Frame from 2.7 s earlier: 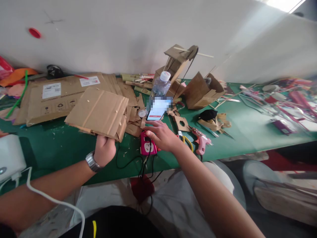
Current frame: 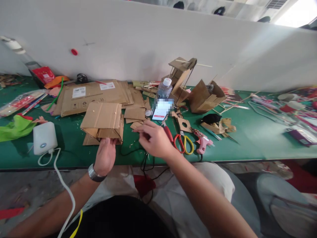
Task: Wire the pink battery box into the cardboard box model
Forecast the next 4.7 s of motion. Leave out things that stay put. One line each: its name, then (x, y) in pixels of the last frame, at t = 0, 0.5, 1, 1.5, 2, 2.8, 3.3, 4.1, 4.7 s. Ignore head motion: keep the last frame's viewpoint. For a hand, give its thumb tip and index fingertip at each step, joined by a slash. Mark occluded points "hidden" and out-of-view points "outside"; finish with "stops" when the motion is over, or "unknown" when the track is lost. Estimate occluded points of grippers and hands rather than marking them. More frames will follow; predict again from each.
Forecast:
cardboard box model: (103, 121) (103, 120) (106, 121) (107, 122) (106, 120) (105, 121) (106, 120) (109, 120) (105, 119)
thin black cord: (127, 154) (127, 154) (127, 149) (127, 143) (128, 136) (123, 136) (122, 136) (125, 139) (132, 147)
left hand: (108, 136)/(112, 136) (110, 132)/(112, 131) (112, 132)/(112, 129) (114, 131)/(114, 131) (115, 141)/(118, 137) (120, 149)/(112, 134) (119, 147)/(110, 131) (119, 147)/(110, 132) (117, 166)/(112, 160)
right hand: (141, 134)/(133, 132) (120, 131)/(121, 135) (115, 123)/(120, 129) (118, 119)/(122, 128) (121, 123)/(125, 130) (116, 119)/(122, 125) (117, 120)/(121, 124) (116, 120)/(121, 123) (136, 136)/(139, 143)

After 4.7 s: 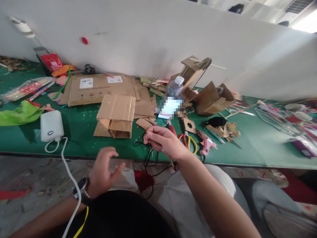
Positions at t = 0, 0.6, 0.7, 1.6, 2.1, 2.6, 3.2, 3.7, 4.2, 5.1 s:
narrow cardboard strip: hidden hidden hidden (173, 149) (156, 146) (152, 133) (152, 133) (147, 133) (147, 135) (147, 139)
red and yellow scissors: (188, 141) (188, 141) (188, 141) (188, 141) (188, 141) (186, 141) (209, 147) (185, 149) (181, 150) (173, 150)
thin black cord: (139, 142) (166, 152) (165, 150) (155, 149) (146, 148) (153, 154) (153, 154) hidden hidden hidden
left hand: (123, 160)/(119, 153) (165, 149)/(159, 156) (163, 149)/(156, 157) (154, 151)/(151, 150) (154, 149)/(143, 151) (149, 138)/(140, 143) (152, 137)/(143, 145) (150, 135)/(141, 144) (150, 136)/(138, 144) (151, 140)/(138, 147)
right hand: (146, 132)/(148, 139) (170, 146)/(173, 152) (171, 147)/(174, 153) (166, 133)/(168, 135) (160, 138)/(165, 138) (185, 144)/(189, 138) (210, 157)/(197, 141) (193, 160)/(174, 145) unknown

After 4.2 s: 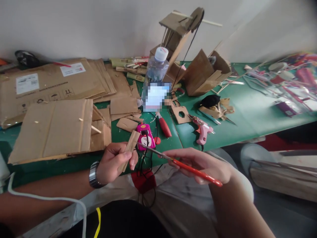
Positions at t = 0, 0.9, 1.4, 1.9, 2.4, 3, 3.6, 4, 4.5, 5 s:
narrow cardboard strip: (129, 149) (130, 153) (130, 154) (130, 155) (130, 155) (130, 155) (129, 155) (128, 155) (128, 154) (132, 157)
red and yellow scissors: (178, 159) (168, 162) (167, 161) (168, 162) (167, 162) (166, 161) (164, 160) (163, 160) (163, 160) (185, 136)
left hand: (133, 153)/(119, 164) (134, 156)/(121, 167) (133, 156)/(120, 167) (135, 158)/(120, 168) (134, 159)/(120, 168) (133, 159)/(119, 168) (132, 159)/(119, 169) (132, 159)/(118, 168) (132, 158)/(119, 167) (137, 158)/(124, 167)

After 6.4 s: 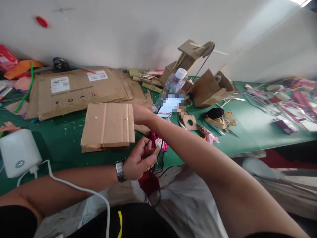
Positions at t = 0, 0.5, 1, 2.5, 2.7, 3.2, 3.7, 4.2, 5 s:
narrow cardboard strip: (157, 152) (155, 142) (184, 139) (173, 159) (173, 158) (175, 159) (172, 157) (185, 149) (185, 139)
small cardboard square: hidden hidden hidden (160, 146) (161, 146) (158, 147) (156, 145) (154, 143) (142, 131)
thin black cord: hidden hidden (152, 161) hidden hidden hidden hidden (153, 163) (146, 165)
left hand: (156, 156)/(148, 151) (157, 146)/(148, 144) (151, 142)/(147, 153) (159, 147)/(155, 149) (161, 146)/(155, 149) (161, 147)/(155, 150) (156, 142)/(154, 144) (158, 146)/(151, 146) (147, 131)/(143, 136)
right hand: (129, 119)/(127, 119) (158, 146)/(160, 146) (182, 131)/(183, 132) (165, 146)/(163, 147) (165, 144)/(163, 148) (161, 147)/(163, 149) (160, 145)/(161, 144) (172, 139)/(169, 137) (183, 129)/(177, 127)

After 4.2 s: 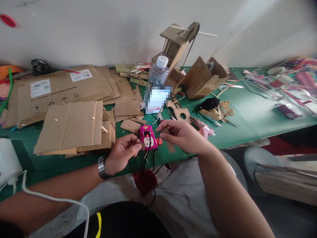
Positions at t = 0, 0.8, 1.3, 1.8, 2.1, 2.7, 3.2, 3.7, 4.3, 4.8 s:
narrow cardboard strip: (170, 145) (172, 134) (173, 128) stops
red-handled awl: (166, 123) (171, 123) (153, 145) (152, 149) (152, 149) stops
small cardboard square: (139, 141) (125, 129) (129, 133) (137, 141) stops
thin black cord: (138, 163) (131, 166) (135, 161) (137, 159) stops
left hand: (142, 144)/(137, 145) (130, 129)/(127, 135) (132, 133)/(129, 141) (135, 143)/(136, 148) stops
right hand: (157, 135)/(156, 134) (173, 123)/(168, 122) (151, 149)/(146, 144) (148, 153)/(144, 149) (148, 154)/(142, 146) (149, 153)/(143, 145) (150, 153)/(144, 146) (150, 154)/(145, 146) (149, 155)/(145, 152) (148, 154)/(143, 148)

